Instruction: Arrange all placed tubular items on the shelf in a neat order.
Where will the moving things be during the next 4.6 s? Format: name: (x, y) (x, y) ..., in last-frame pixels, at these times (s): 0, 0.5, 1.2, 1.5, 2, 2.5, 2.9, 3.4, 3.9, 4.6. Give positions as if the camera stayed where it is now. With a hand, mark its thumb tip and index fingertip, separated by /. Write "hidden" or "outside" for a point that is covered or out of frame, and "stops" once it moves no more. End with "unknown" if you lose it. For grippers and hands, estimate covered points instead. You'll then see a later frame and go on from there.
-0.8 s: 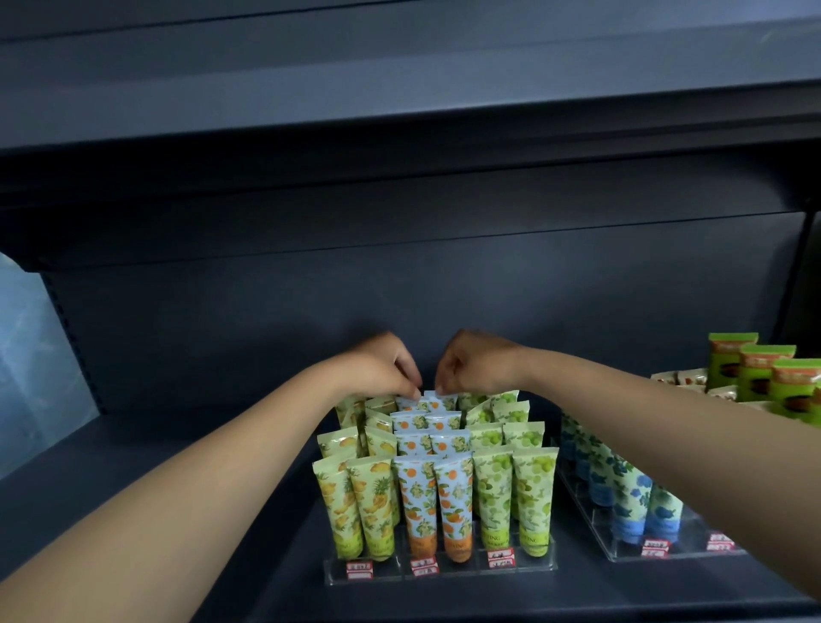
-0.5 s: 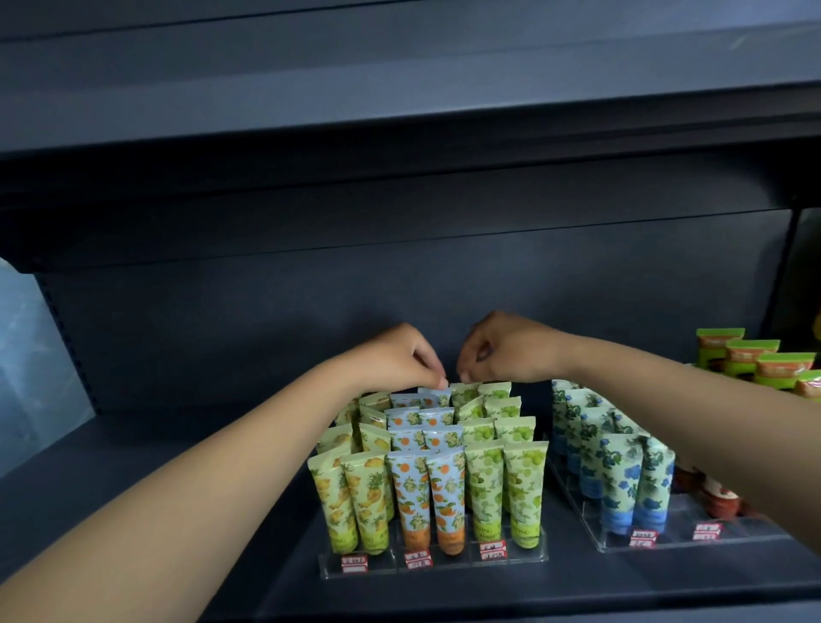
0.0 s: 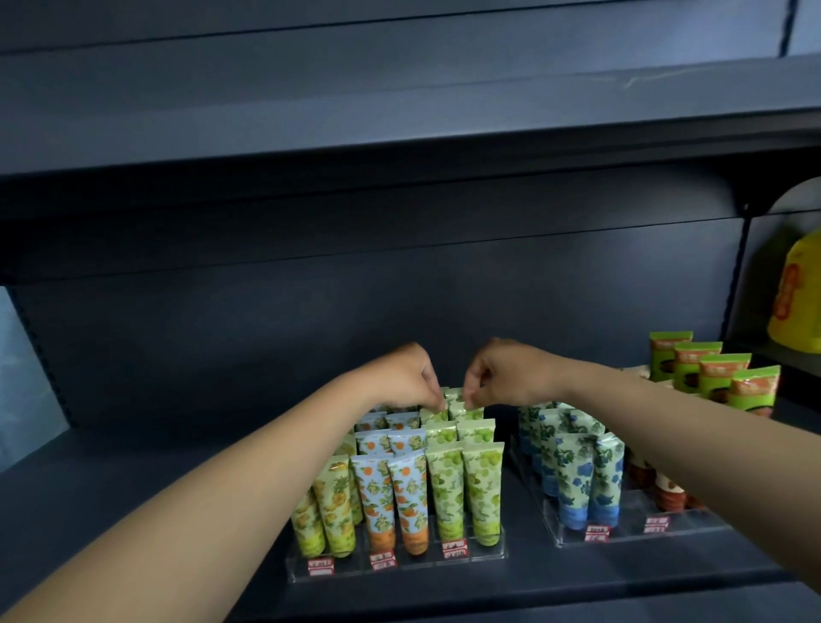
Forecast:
yellow-green pineapple tube: (307, 524) (307, 524) (307, 524) (307, 524) (307, 524) (307, 524) (298, 510) stops
left hand: (447, 409)/(445, 406) (446, 408)/(448, 407) (404, 412)/(405, 406) (379, 412)/(385, 410) (378, 413)/(383, 412) (358, 408)/(360, 407) (303, 461)/(307, 451) (295, 464)/(296, 467) (288, 426)/(293, 427) (302, 440)/(307, 441)
right hand: (464, 404)/(462, 406) (465, 401)/(462, 403) (445, 394)/(442, 397) (402, 410)/(399, 411) (387, 410)/(390, 415) (371, 408)/(374, 413) (325, 450)/(324, 453) (311, 456)/(325, 459) (337, 417)/(341, 427) (328, 433)/(336, 434)

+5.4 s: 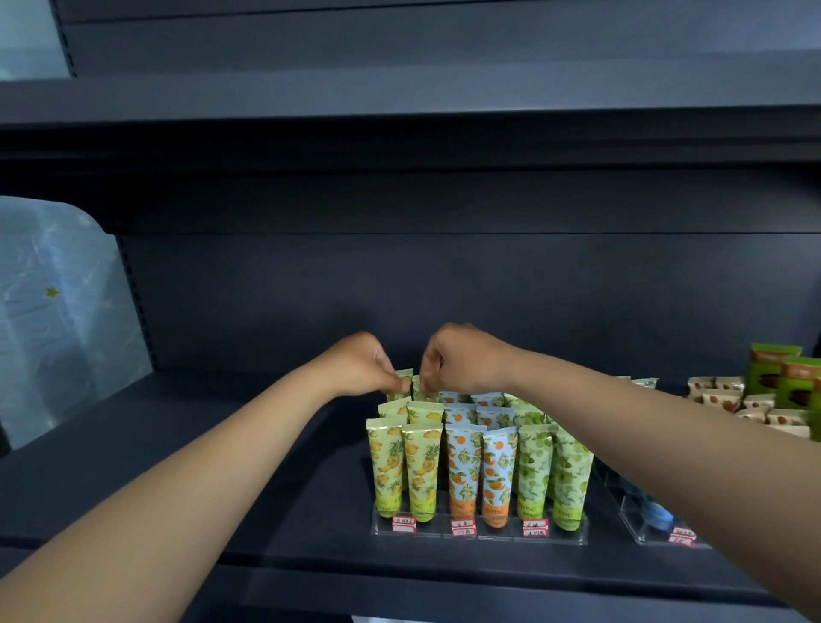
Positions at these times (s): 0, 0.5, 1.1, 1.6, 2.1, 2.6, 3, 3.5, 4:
left hand: (412, 389)/(402, 393) (395, 386)/(403, 391) (404, 389)/(409, 388) (398, 364)/(401, 358) (402, 376)/(405, 377) (398, 372)/(404, 377) (406, 378)/(410, 379) (410, 377)/(412, 373) (454, 365)/(437, 317)
right hand: (419, 382)/(418, 385) (416, 387)/(420, 386) (420, 381)/(421, 384) (422, 366)/(416, 365) (405, 375)/(406, 378) (419, 373)/(421, 373) (423, 369)/(420, 373) (442, 365)/(435, 369) (521, 368)/(518, 331)

